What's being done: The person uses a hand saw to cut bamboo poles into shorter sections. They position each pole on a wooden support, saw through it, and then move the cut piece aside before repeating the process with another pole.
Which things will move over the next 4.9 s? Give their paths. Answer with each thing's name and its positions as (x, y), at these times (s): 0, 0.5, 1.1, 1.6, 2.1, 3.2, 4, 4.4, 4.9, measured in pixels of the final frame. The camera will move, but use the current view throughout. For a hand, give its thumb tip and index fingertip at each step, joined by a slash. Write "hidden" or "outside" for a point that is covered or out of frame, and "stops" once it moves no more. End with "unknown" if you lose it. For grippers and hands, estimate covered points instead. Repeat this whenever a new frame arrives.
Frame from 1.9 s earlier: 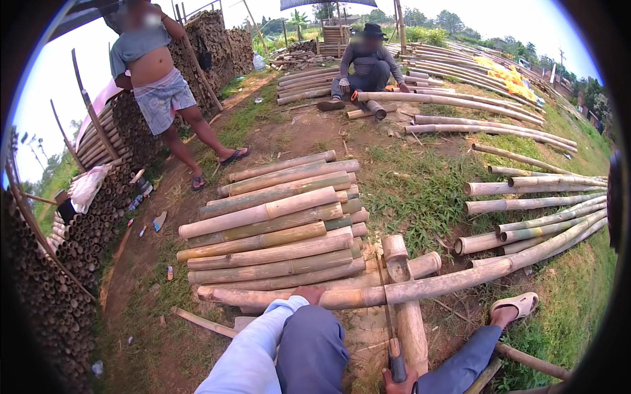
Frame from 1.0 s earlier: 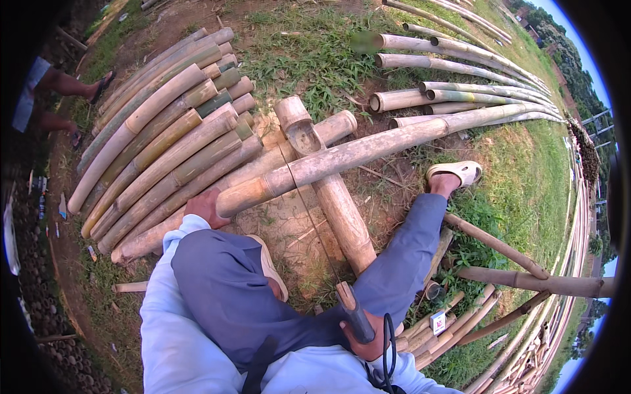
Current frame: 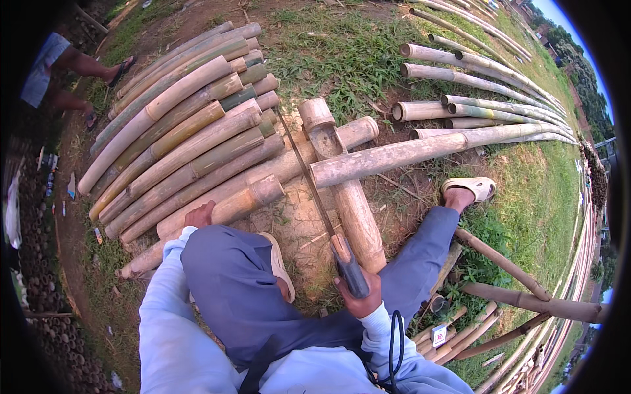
hand saw: (321, 209) (358, 190) (368, 181) (386, 180) (466, 204) (522, 261) (431, 320) (438, 306) (443, 277)
short bamboo section: (212, 215) (194, 197) (159, 137) (161, 131) (157, 127) stops
long bamboo pole: (449, 144) (449, 144) (449, 144) (449, 144) (447, 146) (414, 125) (383, 140) (355, 154) (337, 161)
thin bamboo measuring stick: (145, 279) (145, 279) (145, 279) (145, 279) (145, 279) (145, 279) (145, 279) (145, 279) (180, 271)
left hand: (213, 217)/(210, 207) (216, 204)/(207, 179) (180, 138)/(175, 106) (178, 125)/(173, 103) (371, 160)/(361, 132) (193, 206)/(203, 164) (151, 216)/(149, 195) (158, 242)/(141, 221) (182, 260)/(172, 280)
right hand: (337, 279)/(341, 269) (365, 274)/(372, 279) (374, 269)/(380, 276) (381, 268)/(386, 275) (430, 282)/(430, 286) (483, 304)/(481, 310) (396, 362)/(402, 362) (404, 335)/(410, 332) (425, 311)/(428, 305)

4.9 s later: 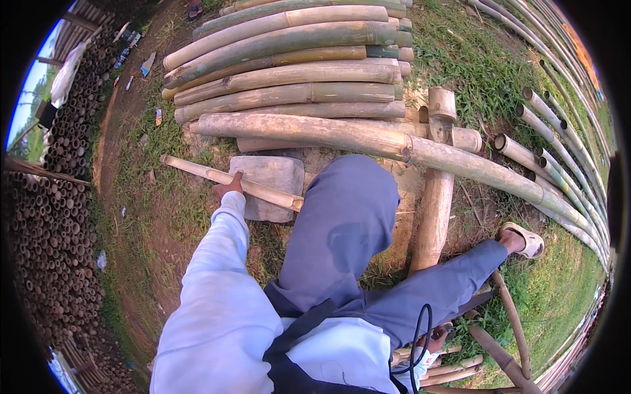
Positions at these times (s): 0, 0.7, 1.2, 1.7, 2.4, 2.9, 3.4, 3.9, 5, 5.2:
hand saw: (463, 308) (489, 304) hidden hidden hidden (470, 310) (462, 309) (453, 313) (481, 340) (509, 318)
long bamboo pole: (429, 154) (442, 157) (454, 157) (454, 158) (482, 176) (464, 162) (462, 159) (463, 157) (454, 156) (456, 156)
thin bamboo measuring stick: (235, 182) (249, 154) (291, 136) (301, 137) (336, 130) (365, 133) (358, 133) (379, 132) (337, 133) (317, 129)
left hand: (240, 173)/(218, 188) (270, 152)/(262, 144) (322, 138)/(316, 126) (349, 128)/(358, 133) (393, 166)/(395, 132) (397, 163)/(406, 122) (409, 162)/(411, 133) (409, 159)/(410, 132) (360, 153)/(365, 119) (359, 149)/(366, 118)
right hand: (431, 330)/(437, 326) (377, 168)/(381, 152) (419, 176)/(423, 150) (450, 169)/(453, 146) (438, 162)/(443, 136) (442, 324)/(453, 320) (415, 319)/(421, 319) (403, 317)/(413, 317) (424, 381)/(428, 380) (429, 370)/(442, 364)

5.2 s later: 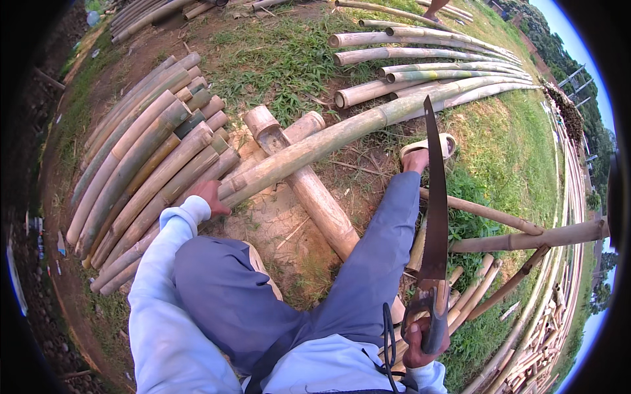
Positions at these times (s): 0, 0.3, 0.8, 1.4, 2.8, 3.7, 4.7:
hand saw: (435, 236) (302, 196) (276, 204) (264, 215) (283, 235) (251, 198) (283, 240)
long bamboo pole: (325, 142) (332, 144) (351, 132) (334, 138) (305, 149) (339, 140) (312, 147)
thin bamboo measuring stick: (153, 241) (166, 234) (153, 240) (154, 242) (163, 238) (149, 243) (161, 238)
left hand: (227, 212)/(218, 184) (236, 214)/(225, 193) (231, 211)/(220, 185) (230, 212)/(219, 185) (232, 212)/(220, 197) (227, 216)/(216, 193) (233, 213)/(221, 189)
right hand: (413, 327)/(422, 314) (321, 264)/(330, 257) (285, 257)/(291, 247) (278, 267)/(285, 258) (304, 295)/(302, 278) (260, 242)/(268, 232) (307, 296)/(306, 281)

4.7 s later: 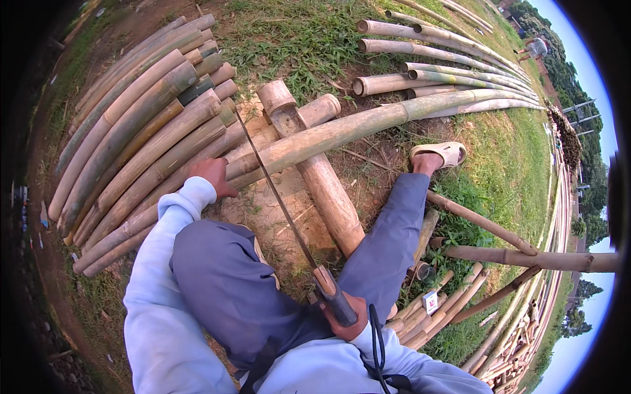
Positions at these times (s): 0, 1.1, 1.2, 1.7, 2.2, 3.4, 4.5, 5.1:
hand saw: (294, 231) (266, 151) (266, 150) (263, 154) (262, 156) (310, 211) (315, 208) (323, 223)
long bamboo pole: (335, 133) (300, 148) (302, 147) (300, 148) (317, 137) (328, 143) (326, 121) (325, 122)
thin bamboo measuring stick: (153, 219) (156, 219) (155, 221) (169, 279) (216, 226) (216, 226) (216, 226) hidden
left hand: (235, 194)/(223, 165) (230, 202)/(222, 181) (229, 206)/(221, 187) (222, 244)/(218, 233) (179, 228)/(169, 193) (194, 227)/(185, 197) (187, 198)/(177, 170) (188, 198)/(178, 170)
right hand: (316, 293)/(316, 278) (290, 217)/(293, 212) (289, 217)/(292, 211) (285, 219)/(290, 217) (284, 224)/(286, 215) (336, 284)/(337, 270) (338, 281)/(339, 267) (352, 294)/(352, 278)

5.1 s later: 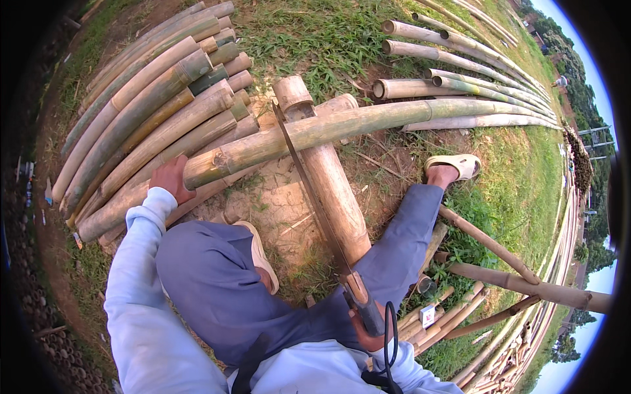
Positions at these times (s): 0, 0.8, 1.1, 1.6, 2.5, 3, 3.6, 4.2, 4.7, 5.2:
hand saw: (327, 231) (299, 161) (327, 233) (299, 164) (320, 228) (314, 205) (298, 173) (291, 149) (316, 224) (327, 224)
long bamboo pole: (340, 125) (347, 122) (342, 123) (346, 120) (337, 123) (380, 115) (376, 116) (369, 111) (347, 120) (344, 118)
right hand: (349, 307)/(351, 291) (312, 234)/(316, 226) (348, 310)/(352, 299) (312, 242)/(318, 231) (344, 308)/(348, 299) (331, 294)/(335, 283) (307, 236)/(311, 229) (306, 219)/(308, 209) (336, 305)/(338, 294) (354, 308)/(361, 306)

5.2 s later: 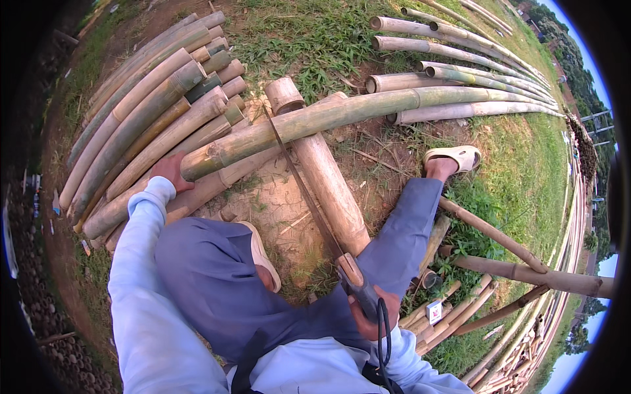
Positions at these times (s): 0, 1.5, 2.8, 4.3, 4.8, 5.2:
hand saw: (317, 219) (293, 154) (280, 146) (304, 192) (324, 232) (305, 206)
long bamboo pole: (330, 114) (330, 118) (331, 117) (329, 120) (341, 135) (340, 127)
left hand: (189, 186)/(181, 158) (190, 190)/(181, 159) (190, 188)/(182, 158) (189, 190)/(179, 162) (187, 214)/(178, 183) (191, 208)/(180, 179)
right hand: (349, 302)/(356, 300) (315, 222)/(318, 211) (300, 209)/(304, 200) (334, 258)/(340, 255) (352, 306)/(362, 305) (330, 281)/(335, 275)

